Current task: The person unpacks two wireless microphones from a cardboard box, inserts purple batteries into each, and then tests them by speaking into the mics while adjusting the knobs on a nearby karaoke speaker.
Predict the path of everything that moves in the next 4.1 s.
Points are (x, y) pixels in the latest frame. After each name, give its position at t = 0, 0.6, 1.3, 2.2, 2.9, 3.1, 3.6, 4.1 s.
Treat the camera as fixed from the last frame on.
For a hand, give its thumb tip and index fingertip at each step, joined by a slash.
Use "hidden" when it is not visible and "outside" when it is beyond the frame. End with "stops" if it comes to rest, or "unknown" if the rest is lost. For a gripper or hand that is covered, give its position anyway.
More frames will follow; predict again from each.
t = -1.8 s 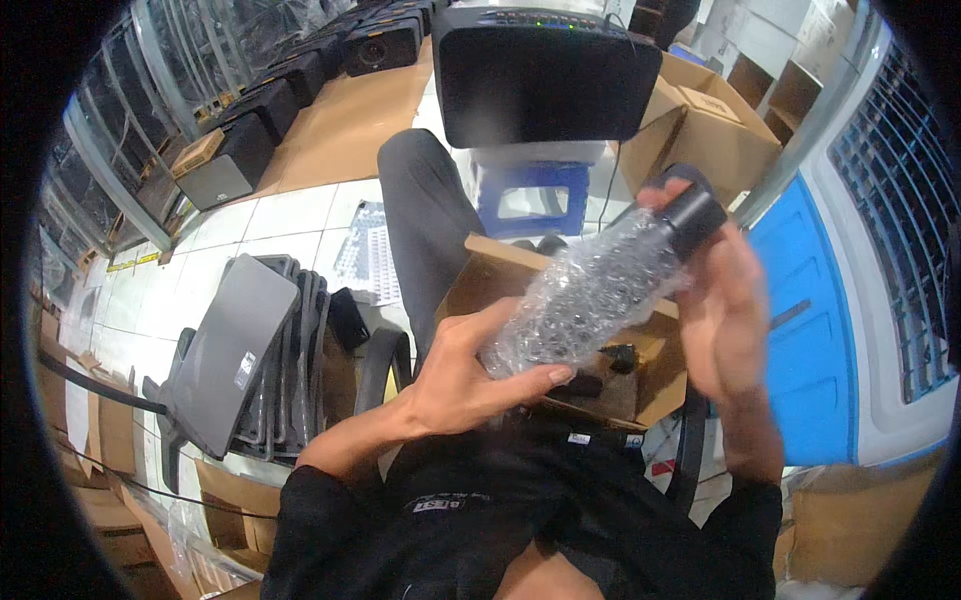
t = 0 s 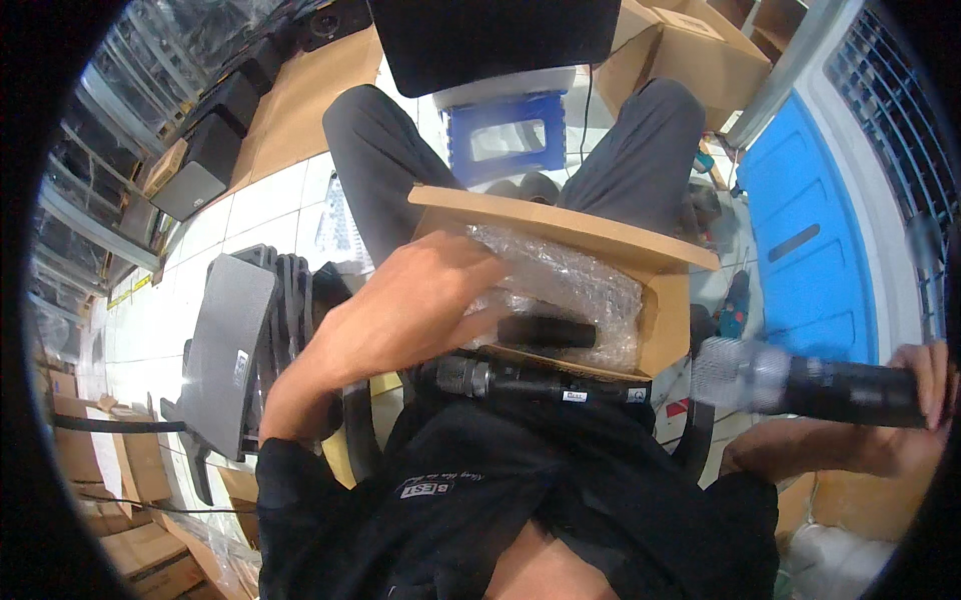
black wireless microphone: hidden (569, 408) (498, 340) (479, 290) (549, 344) (543, 394) (551, 391) (553, 417)
black microphone battery cover: hidden (654, 372) (622, 319) (743, 300) (762, 347) (733, 319) (558, 273) (552, 343)
clear bubble wrap sleeve: (553, 277) (522, 276) (522, 276) (522, 276) (548, 282) (521, 318) (499, 298) (461, 299)
left hand: (483, 320)/(497, 278) (539, 470)/(552, 450) (459, 374)/(462, 320) (409, 359)/(407, 315) (500, 352)/(508, 318) (491, 373)/(504, 352) (500, 371)/(501, 358) (506, 380)/(499, 373)

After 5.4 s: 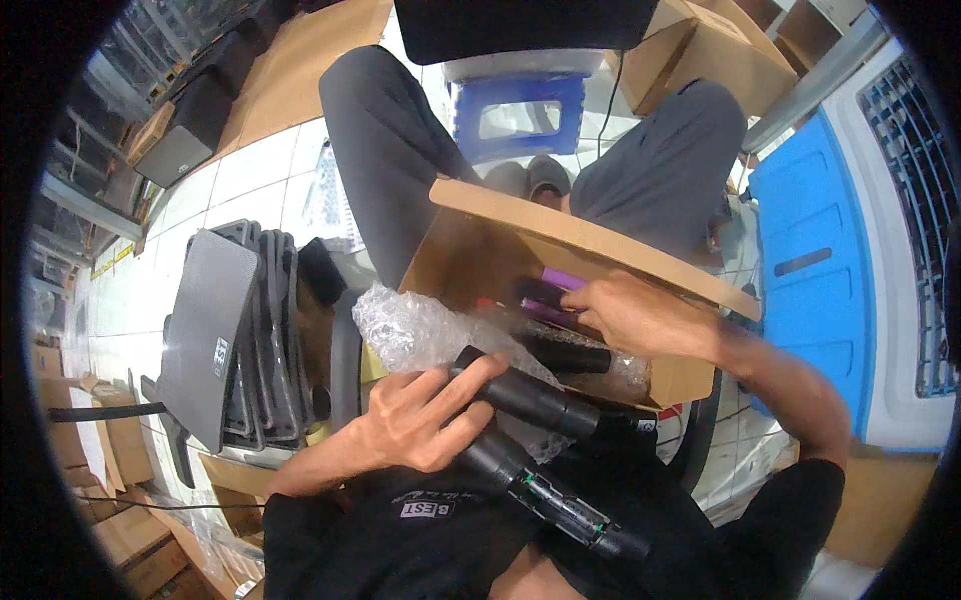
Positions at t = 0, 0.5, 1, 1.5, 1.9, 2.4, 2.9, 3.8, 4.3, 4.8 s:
black wireless microphone: (510, 472) (512, 457) (520, 461) (519, 456) (607, 331) (570, 213) (559, 220) (502, 234) (587, 248) (547, 238)
black microphone battery cover: (529, 394) (538, 391) (545, 394) (545, 388) (602, 259) (608, 224) (591, 233) (576, 237) hidden hidden
clear bubble wrap sleeve: (451, 342) (436, 336) (426, 331) (415, 325) (431, 249) (592, 285) (613, 310) stops
purple battery: (563, 280) (548, 299) hidden hidden hidden hidden (718, 341) (674, 345) (733, 380) (793, 313)
purple battery: (547, 312) hidden hidden hidden hidden hidden hidden hidden hidden (815, 273)
left hand: (470, 414)/(471, 401) (482, 410)/(477, 401) (488, 416)/(483, 401) (483, 404)/(478, 391) (517, 323)/(512, 274) (554, 268)/(548, 223) (559, 281)/(543, 232) (558, 285)/(545, 230) (550, 283)/(545, 242) (567, 345)/(541, 303)
right hand: (600, 335)/(561, 312) (557, 303)/(526, 288) (578, 286)/(554, 262) (573, 286)/(562, 278) (583, 304)/(558, 281) (598, 312)/(573, 286) (729, 316)/(722, 307) (671, 315)/(667, 303) (738, 334)/(740, 325) (817, 300)/(795, 256)

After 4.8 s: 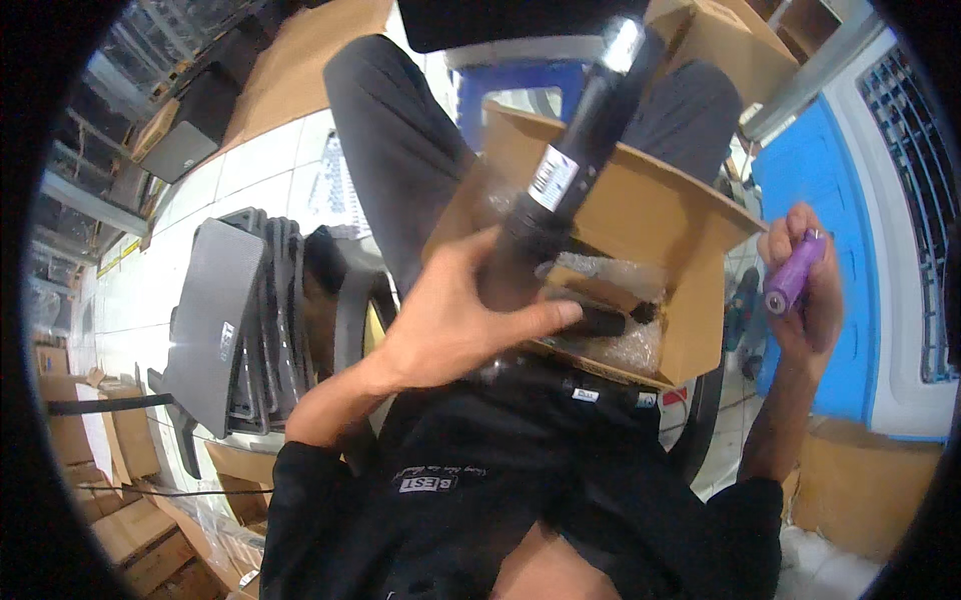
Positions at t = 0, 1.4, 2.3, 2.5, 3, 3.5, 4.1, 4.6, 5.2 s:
black wireless microphone: (544, 210) (583, 322) (582, 309) (577, 310) (575, 301) (575, 312) (587, 349) (601, 381) (598, 359)
purple battery: (790, 279) (756, 279) (654, 355) (641, 355) (649, 360) (797, 291) (672, 348) (678, 397) (769, 359)
purple battery: (812, 243) (842, 289) (684, 307) (671, 312) (676, 310) (806, 323) (755, 362) (738, 380) (832, 341)
left hand: (564, 313)/(540, 275) (553, 368)/(543, 329) (564, 355)/(553, 358) (564, 354)/(555, 353) (557, 346)/(555, 351) (550, 362)/(547, 302) (546, 385)/(561, 318) (544, 403)/(574, 346) (546, 395)/(565, 331)
right hand: (814, 267)/(791, 227) (800, 264)/(792, 246) (639, 283)/(635, 321) (609, 299)/(624, 316) (617, 303)/(624, 300) (838, 263)/(811, 247) (697, 407)/(693, 331) (709, 438)/(682, 364) (775, 381)/(788, 320)

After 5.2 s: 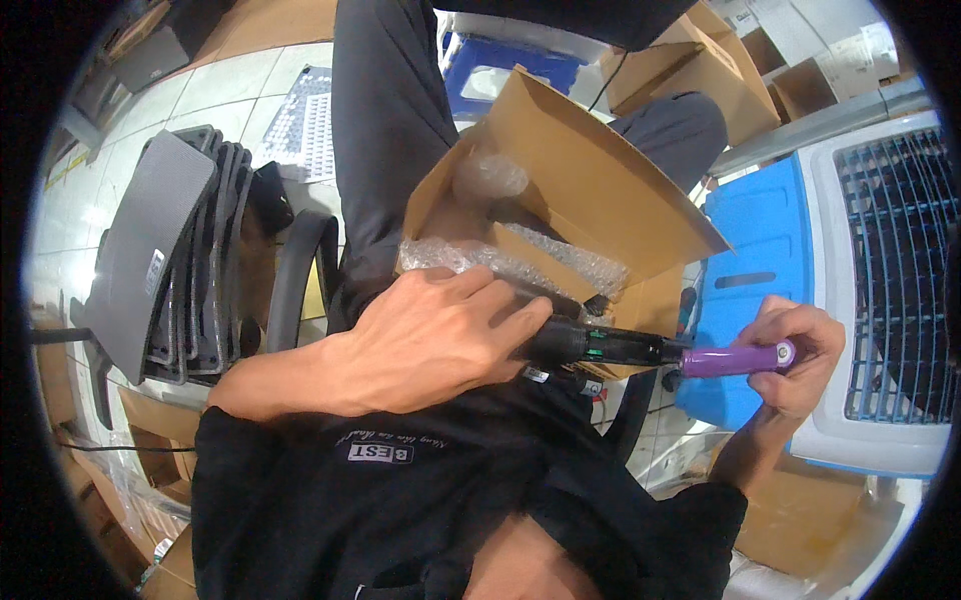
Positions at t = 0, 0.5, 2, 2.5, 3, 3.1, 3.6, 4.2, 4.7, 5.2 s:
black wireless microphone: (563, 340) (557, 358) (567, 353) (565, 361) (558, 316) (547, 289) (481, 228) (492, 244) (511, 270) (501, 330)
black wireless microphone: (556, 381) (556, 381) (556, 381) (556, 381) (556, 381) (556, 381) (556, 381) (523, 364) (524, 367) (548, 373)
purple battery: (727, 361) (627, 369) (646, 370) (632, 378) (631, 321) (627, 272) hidden hidden (570, 194) (550, 314)
purple battery: (785, 354) (598, 359) (708, 354) (707, 367) (757, 315) (799, 291) hidden hidden hidden hidden
left hand: (503, 370)/(535, 307) (505, 376)/(540, 323) (506, 379)/(548, 316) (505, 375)/(548, 321) (501, 341)/(535, 277) (503, 329)/(518, 263) (509, 313)/(486, 296) (515, 331)/(487, 307) (509, 350)/(499, 312) (464, 363)/(479, 306)
right hand: (730, 382)/(749, 330) (619, 377)/(598, 340) (674, 426)/(651, 345) (648, 406)/(654, 355) (698, 317)/(701, 284) (747, 281)/(736, 261) (596, 399)/(601, 378) (537, 390)/(550, 374) (549, 395)/(559, 379) (596, 406)/(596, 386)

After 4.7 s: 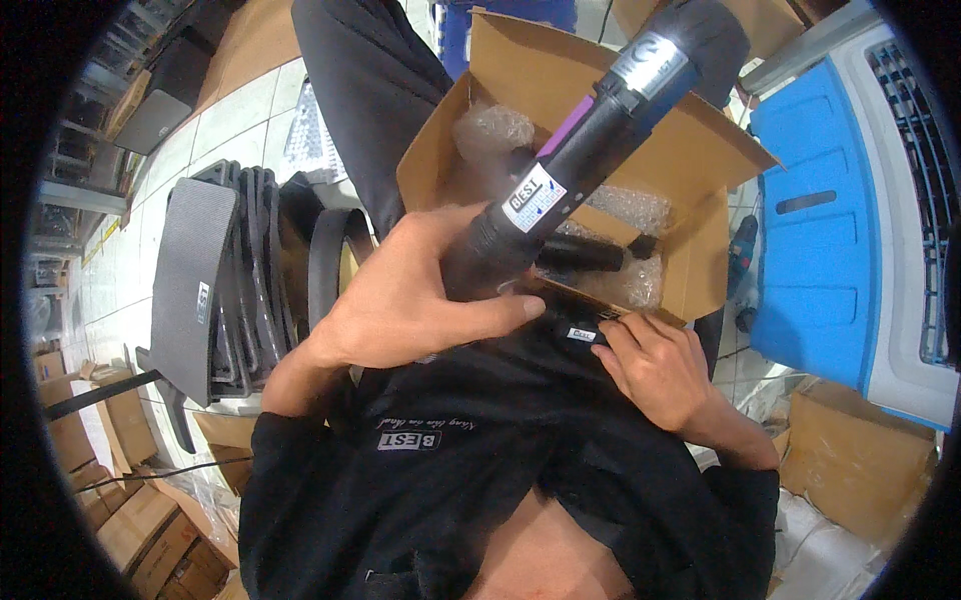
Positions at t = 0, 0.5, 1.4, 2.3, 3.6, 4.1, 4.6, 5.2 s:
black wireless microphone: (518, 225) (529, 292) (524, 280) (545, 293) (529, 319) (534, 314) stops
black wireless microphone: (559, 328) (568, 335) (561, 318) (546, 336) (571, 358) (539, 340) stops
black microphone battery cover: (578, 253) (578, 253) (578, 253) (578, 253) (578, 253) (549, 247) (567, 259) (577, 251)
clear bubble wrap sleeve: (601, 279) (601, 279) (601, 279) (601, 279) (601, 279) (502, 226) (531, 234) (551, 215)
purple battery: (566, 127) (581, 266) (562, 254) (594, 275) (603, 341) (602, 334) (600, 324) (600, 324)
purple battery: hidden hidden (749, 311) (620, 347) hidden hidden hidden hidden
left hand: (530, 314)/(514, 274) (494, 333)/(502, 269) (489, 329)/(493, 278) (499, 338)/(514, 292) (523, 349)/(535, 296) (528, 336)/(554, 296) (534, 332)/(547, 240) (500, 246)/(532, 227)
right hand: (603, 354)/(612, 335) (649, 364)/(647, 341) (766, 317)/(750, 259) (648, 376)/(630, 323) (660, 296)/(665, 248) (587, 259)/(587, 228) (610, 304)/(608, 287) (612, 283)/(621, 250)

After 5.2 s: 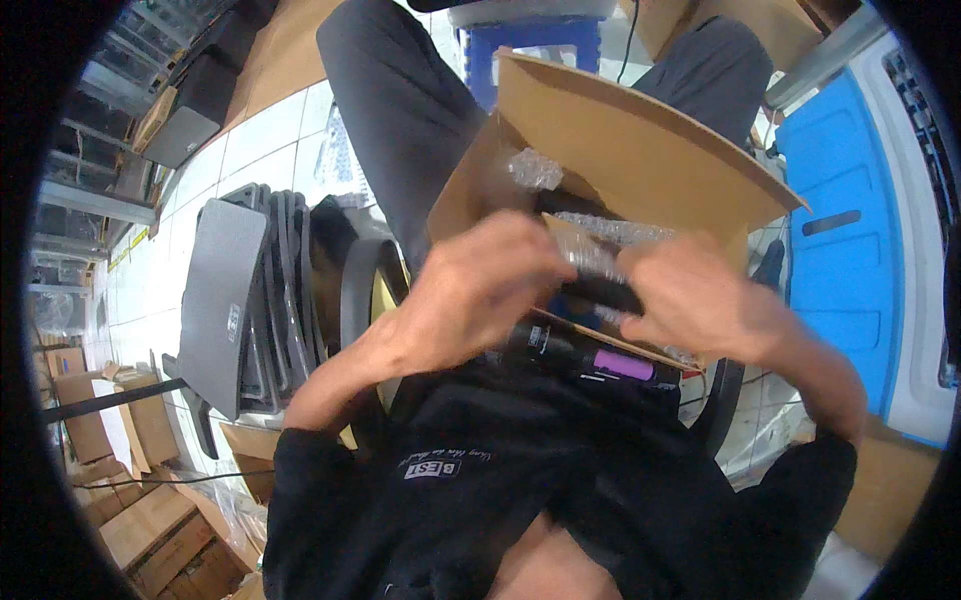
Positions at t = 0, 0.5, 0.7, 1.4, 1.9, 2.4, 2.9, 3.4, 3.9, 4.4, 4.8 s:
black microphone battery cover: (604, 291) (716, 166) (758, 166) (772, 167) (781, 178) (793, 181) (812, 170) (768, 217) (611, 292) (614, 311) (617, 316)
clear bubble wrap sleeve: (608, 229) (608, 229) (608, 229) (608, 229) (645, 255) (653, 253) (652, 205) (654, 230) (619, 220) stops
clear bubble wrap sleeve: (578, 258) (617, 102) (644, 101) (611, 63) (615, 68) (630, 64) (642, 47) (592, 98) (527, 237) (578, 271) (582, 277)
left hand: (528, 287)/(559, 271) (492, 190)/(502, 123) (552, 223)/(523, 188) (550, 309)/(562, 281) (578, 242)/(598, 227) (590, 232)/(596, 217) (584, 203)/(603, 177) (589, 239)/(615, 208) (447, 392)/(468, 350) (559, 324)/(541, 272) (526, 322)/(516, 250)
right hand: (637, 320)/(647, 287) (751, 189)/(747, 131) (773, 198)/(774, 137) (793, 204)/(796, 145) (798, 209)/(799, 147) (803, 214)/(810, 149) (814, 212)/(821, 150) (774, 247)/(777, 183) (640, 318)/(656, 289) (647, 325)/(664, 307) (744, 287)/(758, 246)

